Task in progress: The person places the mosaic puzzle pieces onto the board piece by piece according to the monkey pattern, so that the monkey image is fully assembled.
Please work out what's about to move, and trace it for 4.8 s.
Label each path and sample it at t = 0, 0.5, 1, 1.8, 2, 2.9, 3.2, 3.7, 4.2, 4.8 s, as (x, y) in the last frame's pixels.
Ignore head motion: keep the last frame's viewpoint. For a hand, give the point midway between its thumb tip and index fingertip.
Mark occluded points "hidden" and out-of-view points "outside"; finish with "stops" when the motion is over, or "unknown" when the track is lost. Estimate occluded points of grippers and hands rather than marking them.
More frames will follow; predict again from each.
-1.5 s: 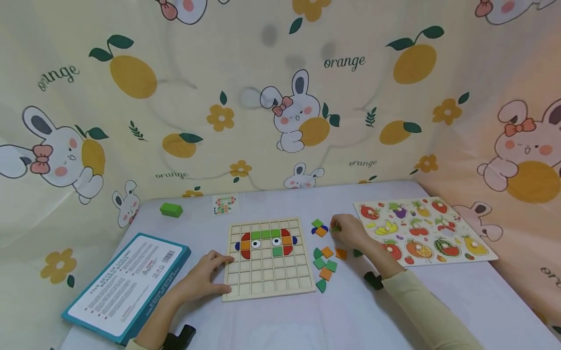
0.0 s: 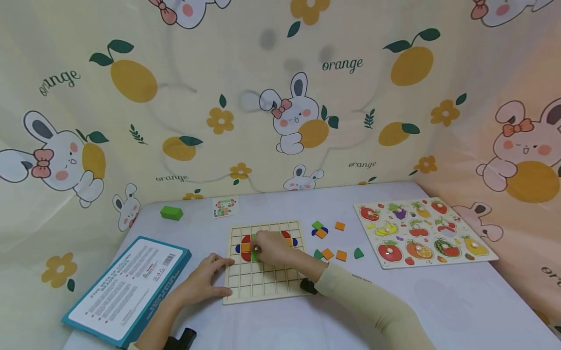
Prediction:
green quarter-circle tile: (322, 288) (322, 288) (322, 288) (322, 288) (322, 288) (322, 288) (322, 288) (322, 286) (304, 276) (326, 293)
right hand: (260, 254) (259, 255) (263, 258) (273, 264) (295, 256) (359, 252) (336, 274) (326, 289) (310, 277) (328, 292)

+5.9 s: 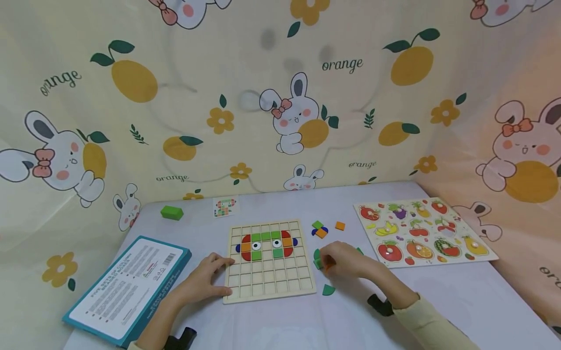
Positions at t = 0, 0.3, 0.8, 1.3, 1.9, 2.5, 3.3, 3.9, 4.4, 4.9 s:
green quarter-circle tile: (329, 290) (329, 290) (329, 290) (329, 290) (329, 290) (329, 290) (325, 287) (273, 263) (244, 267) (246, 269)
orange square tile: (326, 263) (297, 260) (257, 261) (256, 266) stops
right hand: (328, 271) (298, 259) (261, 259) (260, 265) (262, 268) (276, 277) (327, 292) (275, 261) (249, 264) (250, 266)

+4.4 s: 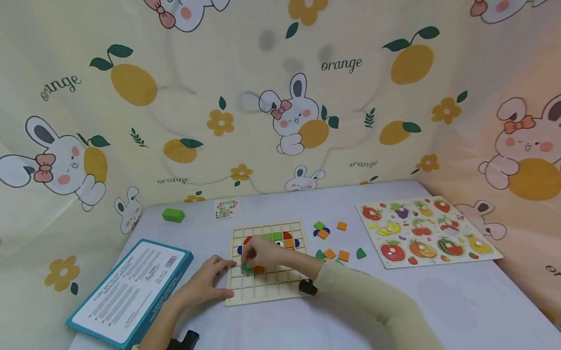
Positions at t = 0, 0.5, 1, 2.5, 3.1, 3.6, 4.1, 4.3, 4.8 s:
orange square tile: (344, 256) (344, 256) (344, 256) (344, 255) (331, 246) (275, 260) (268, 266) stops
right hand: (251, 266) (252, 268) (253, 269) (349, 255) (333, 247) (280, 259) (273, 262) stops

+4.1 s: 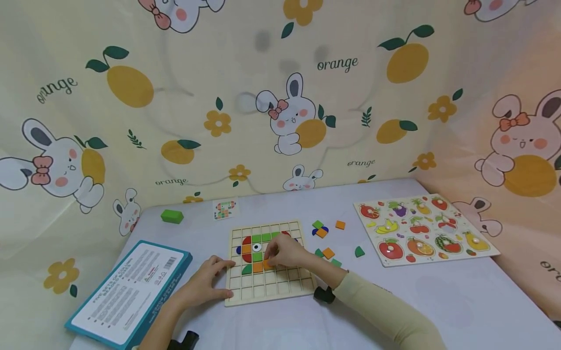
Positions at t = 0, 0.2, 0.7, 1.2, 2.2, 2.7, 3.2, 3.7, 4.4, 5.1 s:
green square tile: (336, 263) (336, 263) (336, 263) (336, 263) (336, 263) (332, 266) (322, 262) (267, 272) (258, 277) (258, 278)
right hand: (272, 262) (272, 262) (271, 264) (272, 264) (340, 256) (338, 266) (325, 261) (272, 268) (261, 275) (260, 279)

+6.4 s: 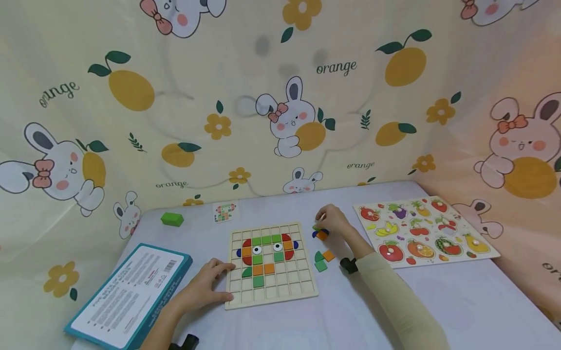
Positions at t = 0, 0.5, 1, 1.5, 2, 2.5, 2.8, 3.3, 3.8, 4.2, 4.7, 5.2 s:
light green square tile: (317, 227) (316, 226) (272, 250) (247, 279) stops
orange square tile: (340, 227) (340, 227) (340, 227) (340, 227) (340, 227) (340, 227) (340, 227) (339, 228) (338, 228) (338, 228) (337, 228) (288, 255)
right hand: (321, 224) (322, 226) (277, 246) (250, 275) (249, 282) (249, 283) (261, 264) (334, 223) (343, 227) (342, 228) (343, 226) (295, 251)

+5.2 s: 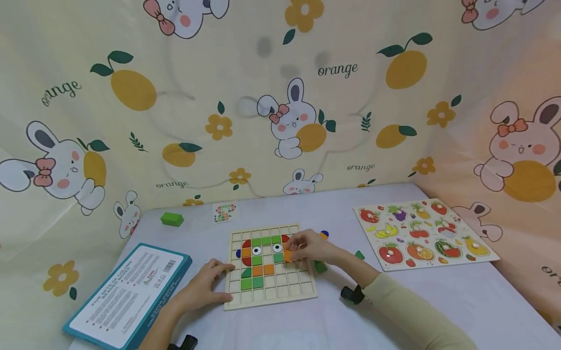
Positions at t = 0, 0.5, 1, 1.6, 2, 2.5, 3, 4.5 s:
orange square tile: (288, 256) (270, 280) stops
green quarter-circle tile: (359, 256) (359, 256) (359, 256) (359, 256) (359, 256) (359, 256) hidden (305, 260)
right hand: (295, 252) (275, 277) (273, 278) (277, 278) (279, 300) (281, 297) (353, 257) (307, 265)

